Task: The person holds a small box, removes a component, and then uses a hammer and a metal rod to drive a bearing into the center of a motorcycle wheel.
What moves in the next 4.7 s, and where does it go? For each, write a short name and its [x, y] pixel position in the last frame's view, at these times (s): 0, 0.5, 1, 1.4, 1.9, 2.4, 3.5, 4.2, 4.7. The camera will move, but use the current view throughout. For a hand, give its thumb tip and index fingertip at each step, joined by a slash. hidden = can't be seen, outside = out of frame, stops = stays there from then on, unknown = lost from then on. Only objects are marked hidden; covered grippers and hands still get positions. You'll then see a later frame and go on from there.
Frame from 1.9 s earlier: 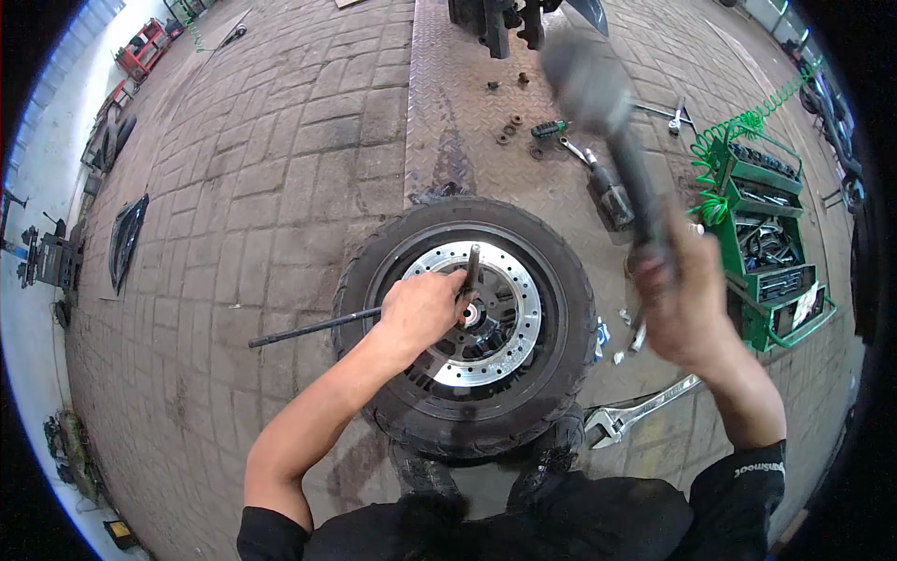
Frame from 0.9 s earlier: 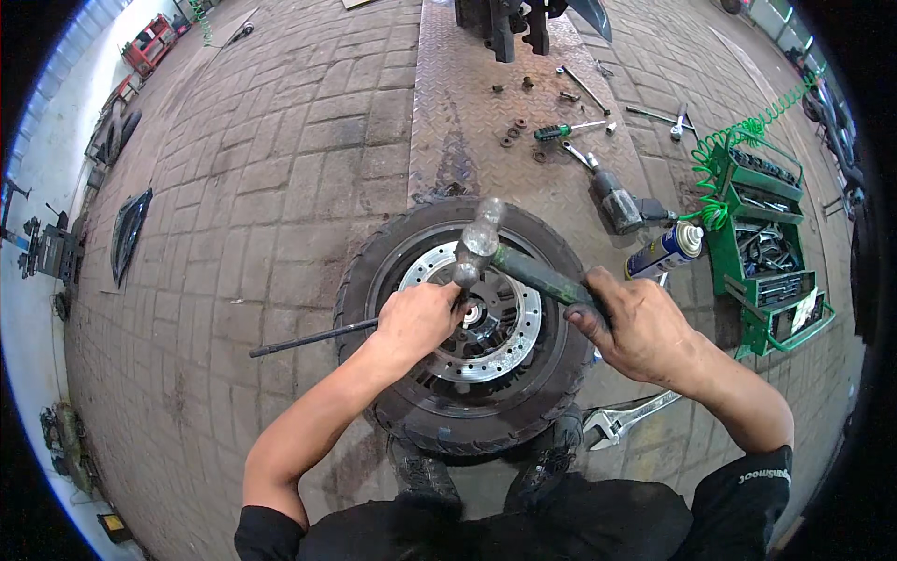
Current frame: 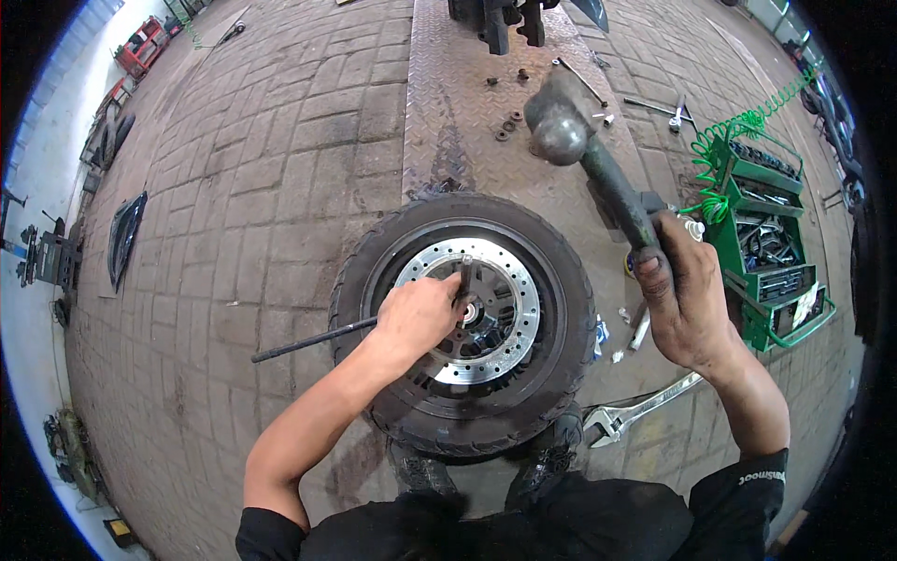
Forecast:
ball-peen hammer with green handle: [600, 168] [524, 268] [532, 242] [558, 157] [620, 181] [629, 307] [630, 414] stops
black T-handle socket wrench: [359, 325] [365, 322] [362, 318] [355, 328] [354, 328] [327, 291] [306, 408] [308, 392] [303, 382]
small dark seal ring: [536, 149] [536, 149] [536, 149] [536, 149] [536, 149] [536, 149] [536, 149] [544, 147] [465, 304]
left hand: [470, 302]/[445, 301] [475, 300]/[454, 294] [470, 300]/[451, 292] [464, 307]/[449, 296] [467, 307]/[442, 304] [359, 290]/[345, 282] [304, 394]/[291, 384] [302, 354]/[293, 345] [413, 343]/[408, 313]
right hand: [629, 261]/[644, 239] [572, 301]/[595, 273] [578, 289]/[597, 261] [615, 261]/[642, 222] [614, 267]/[637, 246] [628, 333]/[637, 324] [546, 171]/[551, 158] [547, 155]/[551, 149] [476, 304]/[479, 292]

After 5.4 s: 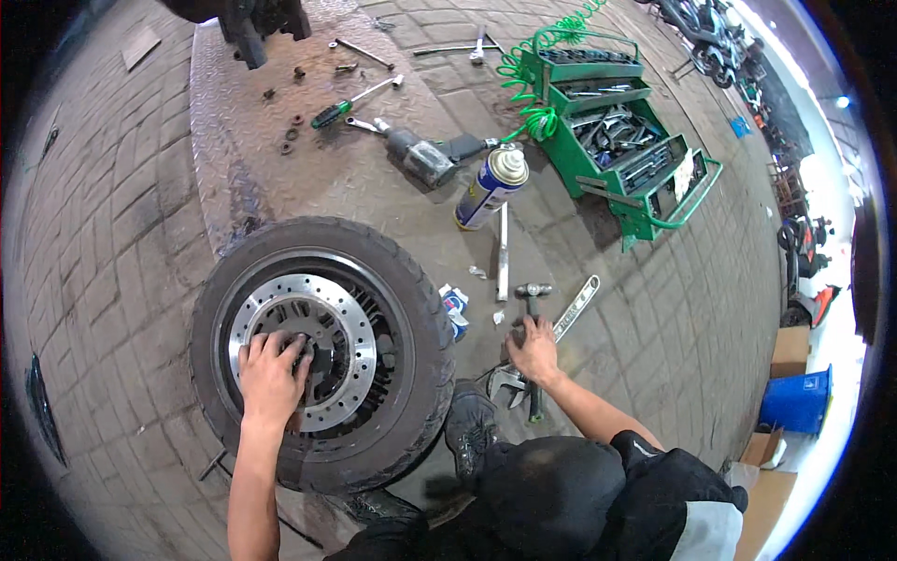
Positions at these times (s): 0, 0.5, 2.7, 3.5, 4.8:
ball-peen hammer with green handle: [533, 334] [552, 317] [350, 329] [514, 300] [529, 342]
motorcycle wheel with tire and brake disc: [315, 352] [315, 352] [315, 352] [315, 352] [331, 363]
small dark seal ring: [292, 135] [292, 135] [292, 135] [292, 135] [393, 209]
left hand: [305, 361]/[301, 341] [227, 379]/[188, 352] [219, 401]/[203, 404] [209, 420]/[205, 413] [212, 415]/[230, 411]
right hand: [510, 338]/[525, 322] [545, 344]/[556, 318] [392, 371]/[346, 348] [518, 333]/[521, 298] [402, 202]/[399, 191]

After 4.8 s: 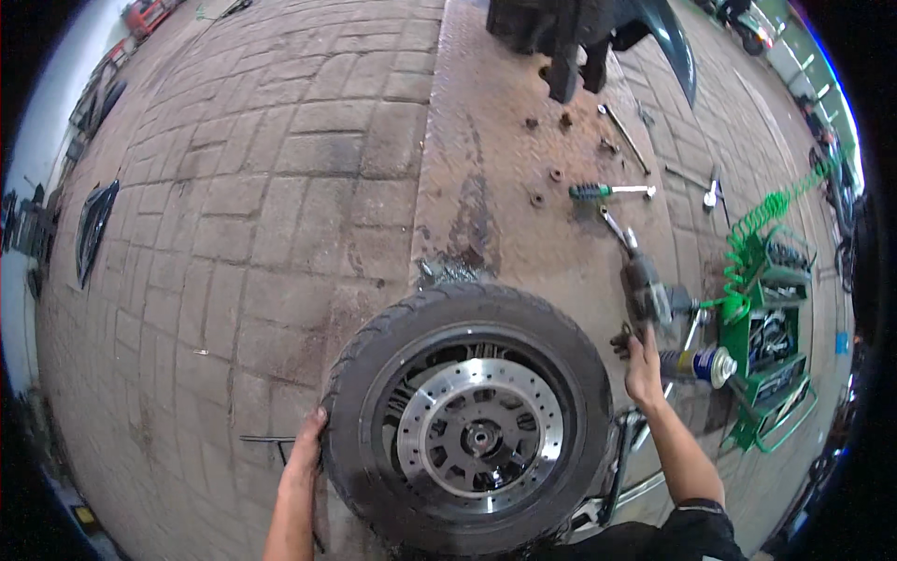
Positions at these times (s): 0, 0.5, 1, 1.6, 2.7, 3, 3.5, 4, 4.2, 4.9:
ball-peen hammer with green handle: [618, 470] [618, 470] [618, 470] [618, 470] [618, 470] [618, 470] [620, 421] [639, 428] [647, 425] [541, 402]
motorcycle wheel with tire and brake disc: [474, 428] [481, 399] [473, 409] [473, 408] [477, 415] stops
small dark seal ring: [481, 439] [503, 437] hidden hidden hidden hidden hidden hidden hidden hidden
small dark seal ring: [622, 341] [641, 398] [657, 387] [545, 410] [482, 425] stops
left hand: [320, 409]/[334, 405] [331, 439]/[313, 375] [239, 382]/[278, 347] [338, 434]/[313, 401] [483, 435]/[478, 401] [479, 436]/[474, 402] [478, 436]/[483, 414] [453, 440]/[444, 411] [363, 418]/[320, 391] [337, 432]/[353, 413]
right hand: [632, 339]/[630, 323] [646, 383]/[631, 381] [661, 373]/[653, 362] [541, 410]/[539, 395] [498, 433]/[493, 417] [494, 433]/[487, 417] [628, 418]/[651, 407] [634, 460]/[656, 443] [634, 471]/[657, 448] [553, 492]/[554, 463]

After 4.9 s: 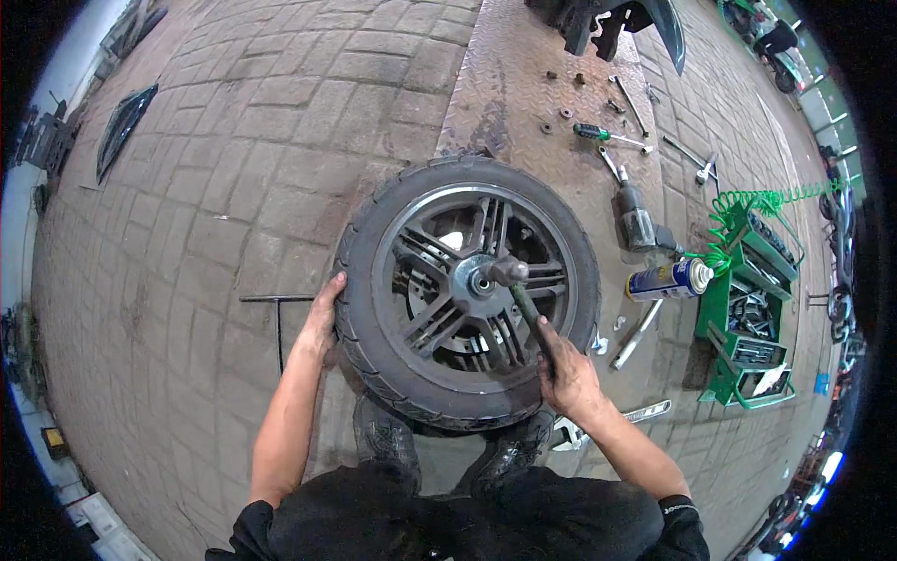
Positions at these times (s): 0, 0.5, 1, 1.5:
ball-peen hammer with green handle: [528, 311] [519, 293] [531, 310] [515, 297]
left hand: [344, 274]/[357, 276] [340, 275]/[353, 277] [340, 275]/[352, 277] [332, 288]/[350, 288]
right hand: [541, 362]/[545, 315] [532, 342]/[533, 293] [543, 361]/[545, 318] [534, 347]/[533, 304]

